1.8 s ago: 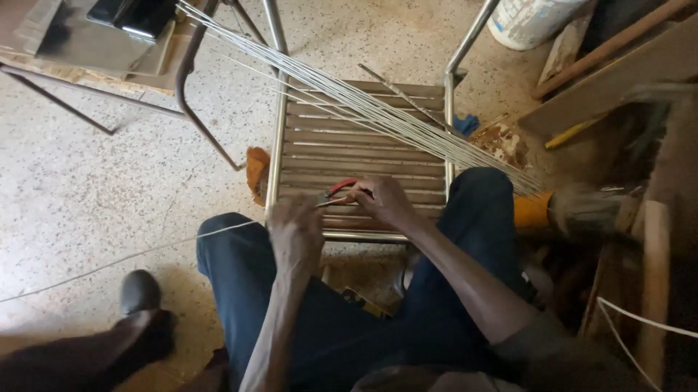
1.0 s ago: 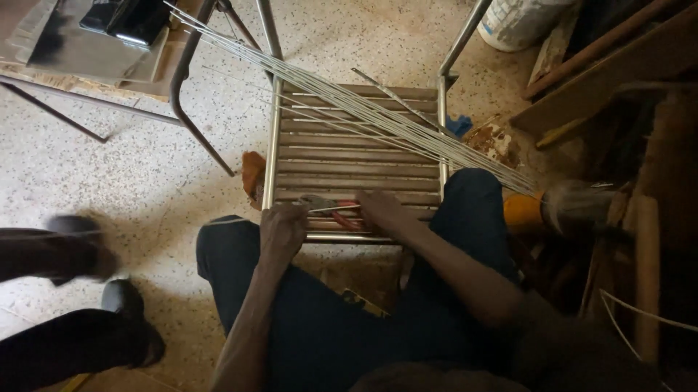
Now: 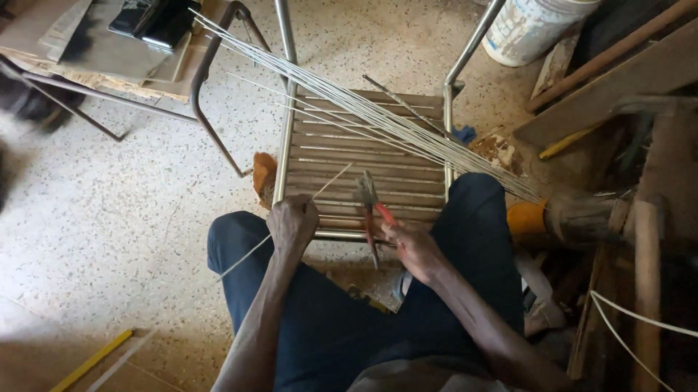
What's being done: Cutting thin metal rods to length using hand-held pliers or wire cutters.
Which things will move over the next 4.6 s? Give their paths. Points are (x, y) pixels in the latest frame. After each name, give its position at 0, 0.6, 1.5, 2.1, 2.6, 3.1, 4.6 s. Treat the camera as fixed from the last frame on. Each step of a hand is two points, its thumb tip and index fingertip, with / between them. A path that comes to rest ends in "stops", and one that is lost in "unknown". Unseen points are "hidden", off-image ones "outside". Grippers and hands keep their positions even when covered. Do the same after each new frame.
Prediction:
red-handled pliers: (373, 213) (343, 231) (341, 217) (324, 215) (304, 210) (304, 213) (309, 210)
single thin metal rod: (229, 270) (229, 290) (207, 258) (211, 268) (213, 269) (196, 288) (208, 274)
left hand: (310, 205)/(314, 202) (295, 235)/(302, 226) (319, 204)/(322, 202) (297, 201)/(298, 203) (278, 201)/(279, 201) stops
right hand: (383, 228)/(384, 230) (343, 258)/(352, 260) (342, 245)/(356, 247) (326, 234)/(332, 237) (300, 228)/(317, 237) (301, 229)/(312, 237) (312, 229)/(309, 226)

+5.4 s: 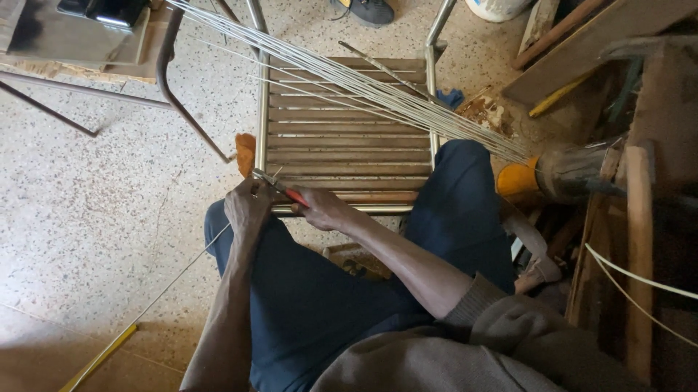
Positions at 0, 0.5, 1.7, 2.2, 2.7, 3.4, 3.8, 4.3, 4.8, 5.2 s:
red-handled pliers: (286, 192) (286, 192) (291, 198) (292, 198) (294, 197) (300, 199) (306, 196) (302, 197) (301, 198) (299, 201)
left hand: (263, 186)/(265, 187) (263, 190)/(264, 187) (279, 176)/(276, 178) (281, 176)/(281, 178) (283, 178)/(282, 183) (276, 174)/(276, 178) (271, 171)/(274, 175) (273, 189)/(272, 189) stops
right hand: (294, 213)/(294, 208) (290, 216)/(293, 212) (303, 221)/(303, 214) (301, 220)/(303, 214) (303, 215)/(305, 210) (308, 210)/(305, 207) (318, 212)/(307, 203) (308, 218)/(304, 207) (306, 220)/(306, 217) (302, 212)/(298, 214)

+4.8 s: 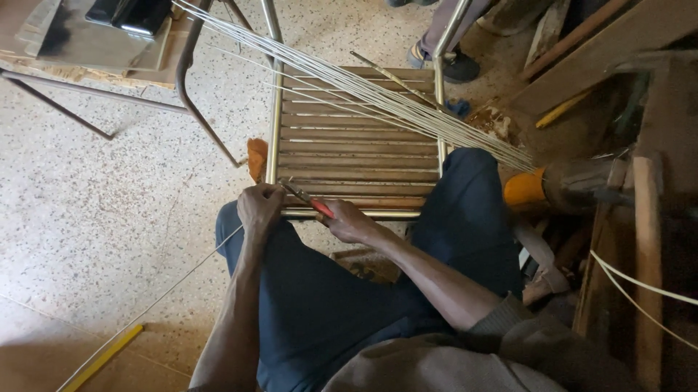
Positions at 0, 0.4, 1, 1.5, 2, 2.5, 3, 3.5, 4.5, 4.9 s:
red-handled pliers: (312, 201) (309, 205) (307, 201) (321, 191) (320, 188) (318, 188) (326, 190) (329, 192) (337, 199) (339, 186)
single thin metal rod: (191, 271) (194, 274) (201, 272) (204, 267) (203, 258) (197, 266) (203, 262) (205, 261) hidden hidden
left hand: (282, 190)/(281, 192) (282, 187)/(280, 192) (279, 187)/(280, 189) (290, 178)/(289, 181) (290, 181)/(289, 182) (288, 182)/(289, 185) (287, 175)/(287, 176) (299, 172)/(293, 176) (239, 147)/(237, 148) (252, 151)/(230, 151)
right hand: (316, 223)/(316, 220) (312, 215)/(308, 217) (310, 210)/(307, 204) (337, 215)/(323, 196) (342, 214)/(323, 187) (340, 210)/(321, 185) (331, 210)/(324, 199) (335, 209)/(329, 191) (346, 209)/(336, 192) (348, 199)/(341, 186)

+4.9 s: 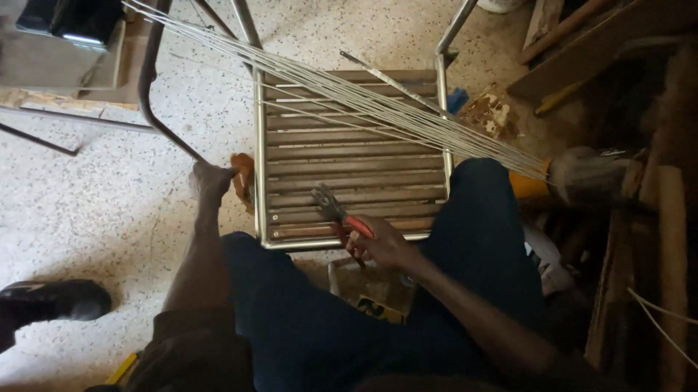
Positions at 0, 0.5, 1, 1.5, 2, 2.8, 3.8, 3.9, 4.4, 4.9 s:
red-handled pliers: (344, 219) (332, 193) (328, 204) (341, 201) (355, 224) (350, 232) (340, 217) stops
single thin metal rod: hidden hidden hidden (214, 329) (213, 307) (224, 309) stops
left hand: (241, 173)/(215, 173) (293, 151)/(285, 162) (330, 171)/(320, 170) (304, 183)/(305, 181) (307, 193)/(307, 191) (320, 208)/(317, 211) (315, 211)/(319, 206) (315, 210)/(319, 205) stops
right hand: (354, 235)/(345, 216) (323, 217)/(324, 217) (302, 213)/(295, 204) (321, 227)/(318, 224) (354, 243)/(366, 252) (348, 248)/(368, 257) (346, 242)/(361, 241) (347, 240)/(362, 240) (339, 239)/(360, 240) (342, 239)/(356, 237)

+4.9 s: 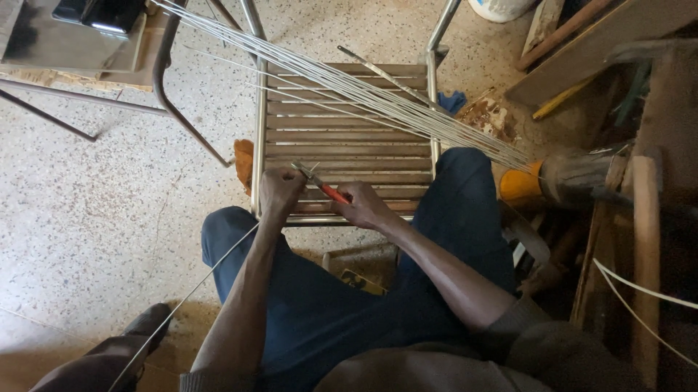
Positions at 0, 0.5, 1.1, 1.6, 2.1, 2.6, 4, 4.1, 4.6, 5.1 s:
red-handled pliers: (324, 187) (324, 188) (325, 191) (328, 191) (330, 191) (331, 193) (342, 190) (342, 192) (341, 192) (341, 198)
single thin metal rod: (212, 270) (213, 270) (215, 270) (215, 270) (218, 267) (213, 271) (205, 270) (205, 270) (202, 270) (196, 270)
left hand: (304, 178)/(306, 184) (305, 177)/(305, 186) (317, 167)/(316, 164) (317, 166)/(318, 166) (317, 169)/(319, 165) (303, 173)/(300, 168) (314, 180)/(314, 179) (313, 181)/(312, 179) stops
right hand: (326, 210)/(340, 209) (325, 209)/(339, 209) (326, 213)/(327, 202) (330, 210)/(336, 208) (337, 210)/(340, 207) (335, 211)/(338, 204) (352, 217)/(346, 196) (350, 218)/(343, 197) (349, 215)/(347, 216) (341, 203)/(345, 217)

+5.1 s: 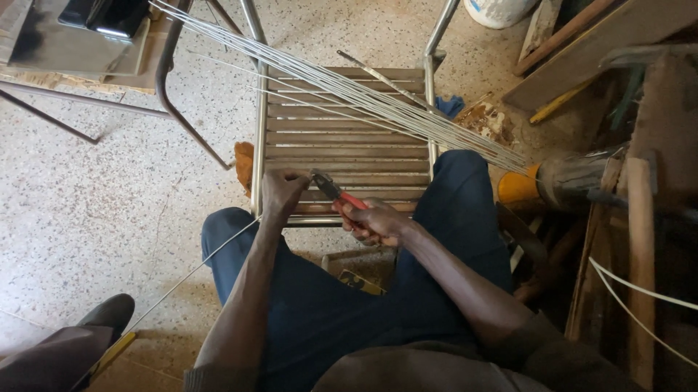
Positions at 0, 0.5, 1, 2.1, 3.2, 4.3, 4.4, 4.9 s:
red-handled pliers: (340, 197) (336, 186) (339, 192) (347, 183) (340, 177) (337, 184) (339, 184) (338, 177)
single thin metal rod: (196, 269) (202, 269) (205, 267) (206, 266) (212, 262) (222, 267) (223, 269) (203, 340)
left hand: (310, 184)/(310, 182) (313, 172)/(309, 181) (310, 179)/(310, 184) (306, 168)/(309, 176) (316, 164)/(311, 173) (333, 169)/(334, 172) (333, 165)/(333, 171) (317, 140)/(323, 149)
right hand: (340, 202)/(344, 216) (352, 208)/(343, 187) (340, 208)/(350, 222) (356, 210)/(346, 202) (340, 196)/(334, 189) (325, 188)/(324, 196) (326, 187)/(323, 196) (317, 185)/(318, 198)

